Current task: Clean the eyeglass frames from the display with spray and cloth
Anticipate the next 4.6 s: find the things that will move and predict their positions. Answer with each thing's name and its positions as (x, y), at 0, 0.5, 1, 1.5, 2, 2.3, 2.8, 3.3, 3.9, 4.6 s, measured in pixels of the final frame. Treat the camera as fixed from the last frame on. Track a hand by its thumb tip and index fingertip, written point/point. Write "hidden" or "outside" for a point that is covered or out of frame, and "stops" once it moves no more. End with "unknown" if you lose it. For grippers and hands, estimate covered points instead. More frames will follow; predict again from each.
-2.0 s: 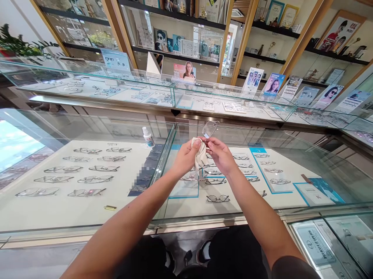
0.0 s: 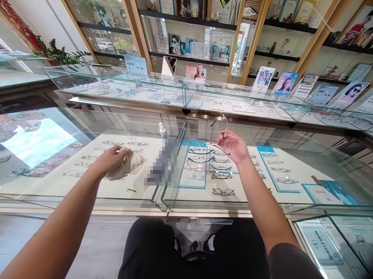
thin black-framed eyeglasses: (221, 133) (209, 141) (215, 127) (216, 98) (206, 91) (206, 92) (211, 89) stops
left hand: (135, 147)/(125, 152) (197, 145)/(193, 120) (217, 135)/(213, 110) (207, 96)/(195, 74) (201, 95)/(184, 77) (202, 97)/(184, 84) (200, 96)/(188, 81) (199, 96)/(188, 78) (198, 95)/(185, 85) (202, 97)/(185, 86)
right hand: (227, 135)/(227, 137) (218, 142)/(217, 146) (222, 131)/(222, 137) (257, 93)/(254, 86) (220, 108)/(225, 106) (219, 105)/(228, 99) (227, 99)/(233, 91) (227, 98)/(238, 88) (227, 98)/(237, 91) (228, 100)/(236, 92)

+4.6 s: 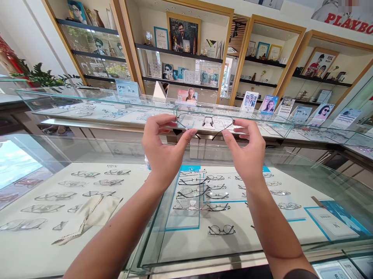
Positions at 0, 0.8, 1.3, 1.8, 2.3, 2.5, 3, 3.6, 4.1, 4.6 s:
thin black-framed eyeglasses: (205, 122) (207, 122) (205, 123) (205, 122) (206, 121) (206, 121) (204, 122) (201, 122) (198, 122) (195, 123)
left hand: (196, 130)/(177, 120) (193, 128)/(180, 118) (192, 128)/(178, 115) (196, 134)/(178, 118) (192, 129)/(177, 115) (194, 130)/(176, 114) (196, 129)/(174, 116) (195, 129)/(174, 113) (194, 128)/(171, 110) (197, 130)/(165, 114)
right hand: (225, 132)/(233, 123) (226, 134)/(234, 127) (227, 133)/(232, 126) (226, 133)/(230, 124) (228, 132)/(234, 123) (228, 133)/(233, 124) (224, 134)/(229, 126) (221, 135)/(227, 128) (220, 134)/(227, 128) (218, 133)/(222, 126)

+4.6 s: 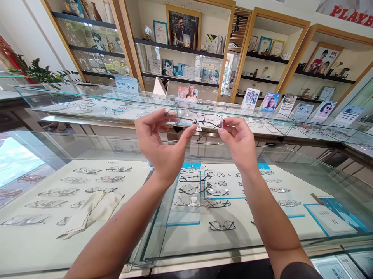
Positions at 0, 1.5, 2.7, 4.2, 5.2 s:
thin black-framed eyeglasses: (196, 119) (207, 125) (200, 159) (198, 205) (196, 206)
left hand: (198, 126)/(166, 110) (201, 129)/(185, 120) (199, 168)/(195, 170) (192, 211)/(191, 211) (197, 212)/(195, 215)
right hand: (219, 130)/(224, 123) (235, 121)/(230, 121) (205, 163)/(204, 169) (222, 175)/(231, 190) (225, 176)/(231, 189)

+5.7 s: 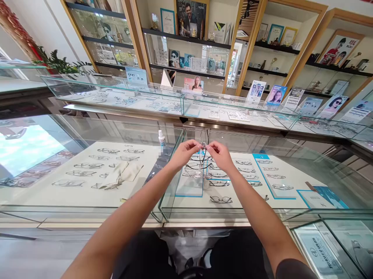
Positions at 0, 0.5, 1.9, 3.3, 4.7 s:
thin black-framed eyeglasses: (203, 149) (197, 146) (198, 144) (194, 183) (194, 183)
rose-gold metal eyeglasses: (192, 174) (192, 174) (192, 174) (197, 172) (204, 141)
left hand: (203, 146)/(200, 149) (195, 144)/(195, 146) (195, 145)/(192, 148) (196, 177)/(196, 176) (201, 146)/(200, 148)
right hand: (206, 146)/(208, 153) (204, 152)/(200, 154) (210, 152)/(209, 159) (219, 144)/(221, 155) (220, 146)/(219, 148)

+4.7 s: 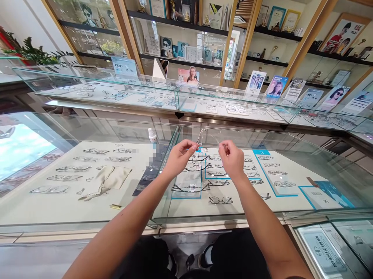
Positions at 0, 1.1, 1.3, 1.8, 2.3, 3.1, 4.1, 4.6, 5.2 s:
rose-gold metal eyeglasses: (202, 140) (198, 140) (189, 135) (202, 146) (208, 143) (224, 136) (204, 117) (194, 119) (210, 119)
small white spray bottle: (153, 137) (153, 137) (153, 137) (153, 137) (153, 137) (155, 137) (180, 111) (183, 116) (198, 126)
left hand: (198, 146)/(197, 149) (195, 145)/(194, 146) (189, 141)/(188, 142) (202, 151)/(201, 153) (196, 147)/(196, 149) (164, 138)/(160, 136) (183, 94)/(185, 123) (187, 103)/(186, 127) (203, 117)/(194, 138)
right hand: (220, 146)/(219, 148) (218, 151)/(224, 142) (219, 152)/(225, 142) (199, 158)/(197, 150) (203, 155)/(202, 150) (218, 143)/(216, 144) (202, 114)/(200, 120) (191, 119)/(191, 126) (211, 108)/(206, 113)

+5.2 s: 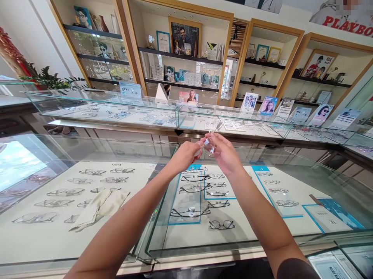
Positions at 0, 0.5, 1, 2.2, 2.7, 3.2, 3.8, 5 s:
cream cleaning cloth: (100, 208) (100, 208) (100, 208) (78, 225) (68, 230) (140, 171) (202, 153) (202, 159)
rose-gold metal eyeglasses: (210, 143) (210, 141) (209, 143) (189, 157) (200, 162) (206, 158) (204, 159) (201, 165)
small white spray bottle: (199, 149) (161, 130) (158, 148) (159, 153) stops
left hand: (204, 140)/(196, 160) (169, 129)/(167, 132) (165, 151)/(164, 147) (111, 203)/(100, 196) (109, 199)/(103, 200) (149, 149)/(149, 152) (200, 152)/(195, 152) (203, 158)/(204, 155)
right hand: (211, 134)/(207, 136) (210, 133)/(206, 137) (210, 134)/(205, 138) (188, 156)/(188, 158) (198, 164)/(197, 165) (206, 159)/(202, 159) (204, 159)/(200, 160) (199, 164)/(196, 163)

